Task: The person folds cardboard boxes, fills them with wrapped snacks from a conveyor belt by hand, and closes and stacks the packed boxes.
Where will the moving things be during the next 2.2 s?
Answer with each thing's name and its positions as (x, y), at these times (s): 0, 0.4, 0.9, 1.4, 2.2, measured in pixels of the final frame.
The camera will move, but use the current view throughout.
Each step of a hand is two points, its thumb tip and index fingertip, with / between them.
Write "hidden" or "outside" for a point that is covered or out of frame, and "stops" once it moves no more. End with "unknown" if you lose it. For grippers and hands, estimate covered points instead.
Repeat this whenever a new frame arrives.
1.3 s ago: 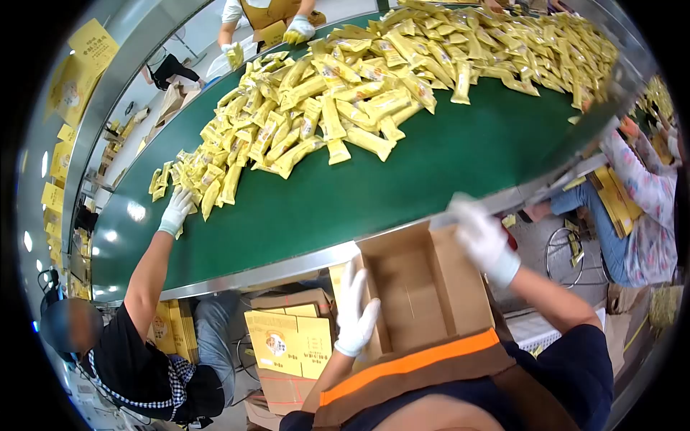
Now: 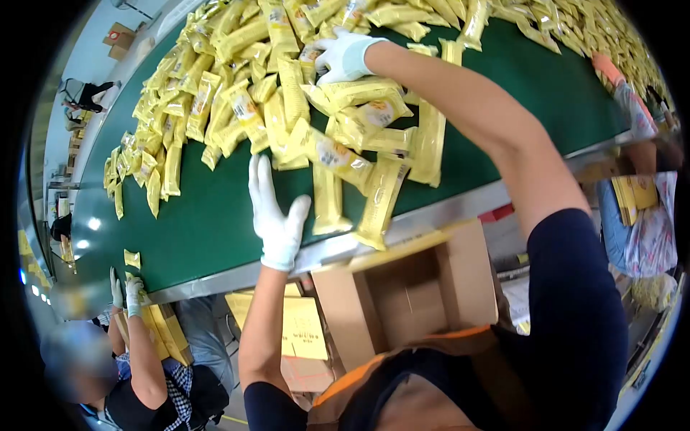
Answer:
bunch of yellow wrapped snacks: (367, 124) (401, 143) (390, 211) (429, 176) (447, 191)
small bunch of yellow wrapped snacks: hidden (343, 211) (328, 195) (286, 191) (300, 206)
left hand: (309, 197)/(265, 160) (340, 198)/(348, 154) (335, 212)/(316, 172) (283, 201)/(262, 172) (307, 232)/(284, 189)
right hand: (325, 81)/(325, 67) (447, 146)/(420, 134) (420, 207)/(402, 178) (423, 179)/(429, 149) (465, 208)/(441, 162)

